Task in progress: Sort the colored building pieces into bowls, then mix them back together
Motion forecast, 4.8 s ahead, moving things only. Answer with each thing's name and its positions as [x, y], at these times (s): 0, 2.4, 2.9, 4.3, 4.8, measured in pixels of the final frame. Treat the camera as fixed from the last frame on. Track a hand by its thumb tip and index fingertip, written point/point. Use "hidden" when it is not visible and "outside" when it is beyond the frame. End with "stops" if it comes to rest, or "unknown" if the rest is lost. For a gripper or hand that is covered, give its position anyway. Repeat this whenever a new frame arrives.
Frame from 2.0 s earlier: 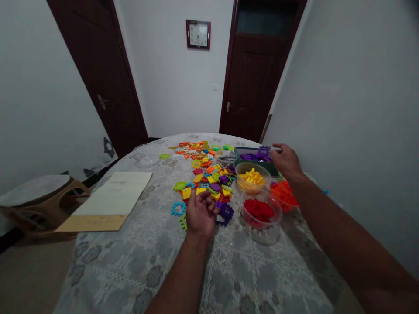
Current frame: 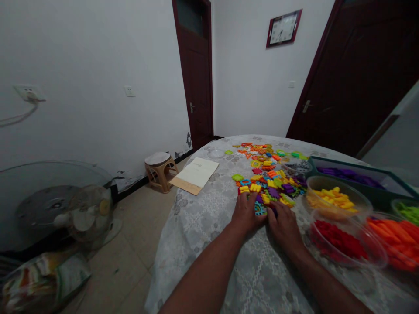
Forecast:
bunch of lime green gear pieces: hidden hidden hidden [259, 218] [267, 215]
blue gear ring: [260, 209] [252, 196] hidden hidden hidden
left hand: [268, 215]/[258, 193] [262, 192]/[258, 187] [263, 191]/[258, 185] [259, 189]/[254, 189] [254, 188]/[251, 190]
right hand: [269, 210]/[266, 204] [268, 183]/[261, 184] [267, 182]/[264, 180] [261, 228]/[264, 204] [265, 221]/[268, 207]

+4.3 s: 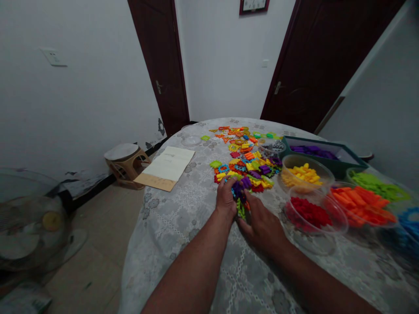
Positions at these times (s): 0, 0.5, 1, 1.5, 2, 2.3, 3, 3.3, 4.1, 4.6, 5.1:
bunch of lime green gear pieces: [240, 208] [248, 203] [249, 209] [252, 206] [252, 205] [255, 206] [277, 194] [272, 196] [279, 185] [379, 175] hidden
orange toothed building piece: hidden hidden hidden hidden hidden hidden [261, 200] [258, 193] [250, 189] [253, 192] [254, 195]
purple gear ring: hidden [234, 189] [232, 188] [232, 187] [235, 188] [236, 189] [249, 203] [246, 200] [244, 195] [247, 198] [246, 199]
left hand: [238, 176]/[233, 177] [233, 177]/[231, 178] [232, 175]/[230, 176] [231, 174]/[229, 176] [234, 175]/[231, 176] [234, 175]/[231, 177] [261, 188]/[254, 185] [256, 186]/[248, 180] [252, 181]/[242, 174] [255, 184]/[245, 176] [257, 185]/[248, 178]
right hand: [243, 217]/[244, 192] [246, 209]/[248, 193] [250, 212]/[247, 202] [250, 210]/[249, 200] [250, 209]/[252, 198] [250, 207]/[253, 199] [268, 191]/[271, 188] [267, 193]/[270, 184] [286, 193]/[284, 174] [392, 178]/[388, 168] [393, 171]/[377, 164]

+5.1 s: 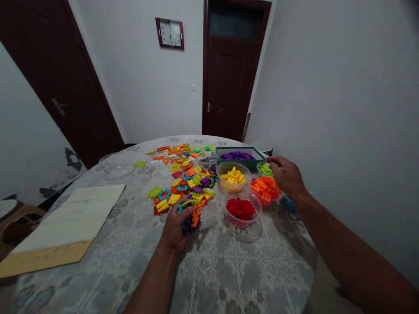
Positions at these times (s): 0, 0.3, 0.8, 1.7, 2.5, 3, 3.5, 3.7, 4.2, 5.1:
orange toothed building piece: [196, 216] [198, 216] [208, 215] [270, 184] hidden hidden hidden hidden hidden hidden
lime green toothed building piece: [188, 203] [192, 201] [192, 204] [193, 203] [196, 205] [216, 190] [275, 169] hidden hidden hidden
purple gear ring: [189, 225] [190, 226] [193, 223] [192, 222] [194, 227] [197, 225] [196, 225] [196, 224] [191, 226] [197, 227]
left hand: [196, 206]/[189, 201] [196, 208]/[191, 202] [198, 208]/[194, 202] [195, 206]/[189, 205] [197, 209]/[195, 203] [197, 210]/[197, 197] [193, 210]/[193, 197] [191, 211]/[190, 196] [186, 211]/[187, 195] [192, 210]/[192, 202]
right hand: [272, 164]/[266, 161] [221, 213]/[214, 201] [214, 215]/[209, 209] [277, 185]/[273, 184] [242, 201]/[236, 197] [223, 195]/[218, 188] [280, 166]/[279, 164] [273, 166]/[270, 164] [203, 233]/[195, 230] [201, 232]/[200, 231]

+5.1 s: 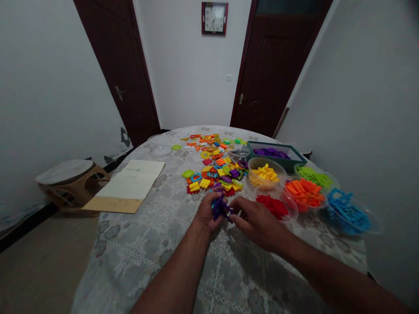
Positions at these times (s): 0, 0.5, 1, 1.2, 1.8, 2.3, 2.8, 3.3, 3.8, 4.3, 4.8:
purple gear ring: [227, 211] [271, 152] hidden hidden hidden hidden hidden hidden hidden hidden hidden
purple toothed building piece: [217, 208] [217, 204] [219, 207] [218, 208] [271, 156] hidden hidden hidden hidden hidden hidden
purple ridged block: [218, 195] [218, 196] [218, 196] [218, 196] [221, 200] [222, 200] [226, 203] [231, 205] [265, 165] hidden hidden
blue square toothed piece: hidden [214, 206] [216, 207] [215, 204] [215, 205] [217, 206] [218, 206] [220, 208] [221, 206] [221, 206] [228, 211]
left hand: [223, 195]/[222, 188] [218, 185]/[221, 190] [218, 184]/[223, 191] [217, 184]/[222, 191] [220, 191]/[224, 189] [222, 193]/[227, 188] [223, 194]/[231, 188] [225, 196]/[234, 191] [220, 186]/[233, 191] [221, 187]/[232, 190] [224, 188]/[232, 193]
right hand: [232, 216]/[231, 215] [275, 153]/[274, 150] [225, 214]/[214, 202] [223, 216]/[216, 212] [272, 160]/[272, 159] [265, 179]/[257, 177] [231, 214]/[226, 200] [238, 207]/[231, 202] [273, 165]/[268, 165] [233, 208]/[225, 196] [239, 217]/[232, 212]

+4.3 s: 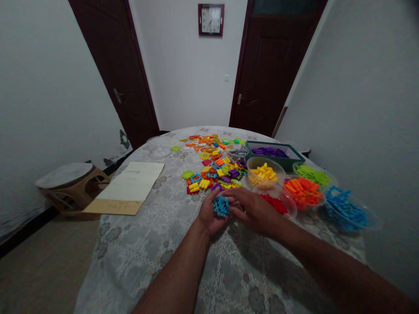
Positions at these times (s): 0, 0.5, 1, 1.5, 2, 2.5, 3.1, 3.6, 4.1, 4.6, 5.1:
blue square toothed piece: [221, 206] [227, 211] [346, 197] hidden hidden hidden hidden hidden hidden hidden hidden
blue gear ring: [221, 208] [219, 206] [228, 200] [230, 201] [244, 215] [240, 211] [240, 211] [268, 219] [351, 205] hidden hidden
left hand: [221, 187]/[231, 190] [224, 188]/[232, 192] [228, 192]/[227, 191] [233, 198]/[231, 190] [248, 211]/[245, 204] [244, 207]/[242, 199] [244, 206]/[241, 201] [252, 210]/[248, 210] [221, 190]/[219, 186] [210, 188]/[205, 181] [209, 190]/[202, 181]
right hand: [233, 207]/[224, 195] [238, 216]/[231, 211] [358, 204]/[353, 196] [349, 208]/[337, 202] [264, 226]/[260, 211] [277, 221]/[269, 211] [270, 215]/[264, 201] [274, 223]/[271, 204] [366, 214]/[355, 203] [376, 222]/[359, 202] [242, 265]/[226, 240]

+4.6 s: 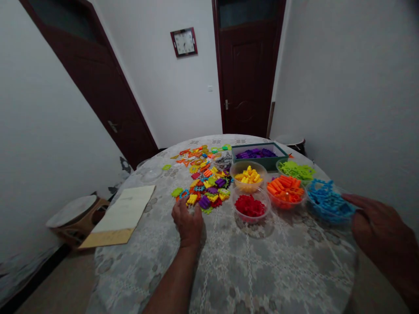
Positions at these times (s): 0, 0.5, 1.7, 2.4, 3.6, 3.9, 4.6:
handful of mixed colored pieces: [191, 198] [192, 199] [193, 199] [200, 194] [203, 198] [204, 197] [199, 202]
left hand: [196, 204]/[190, 197] [196, 205]/[188, 197] [188, 191]/[176, 188] [204, 188]/[199, 180] [204, 194]/[199, 192] [205, 194]/[201, 194] [201, 195]/[200, 192]
right hand: [355, 214]/[337, 195] [227, 281]/[209, 257] [216, 277]/[204, 267] [224, 239]/[215, 223] [208, 211]/[207, 192] [210, 207]/[208, 192] [204, 214]/[199, 194]

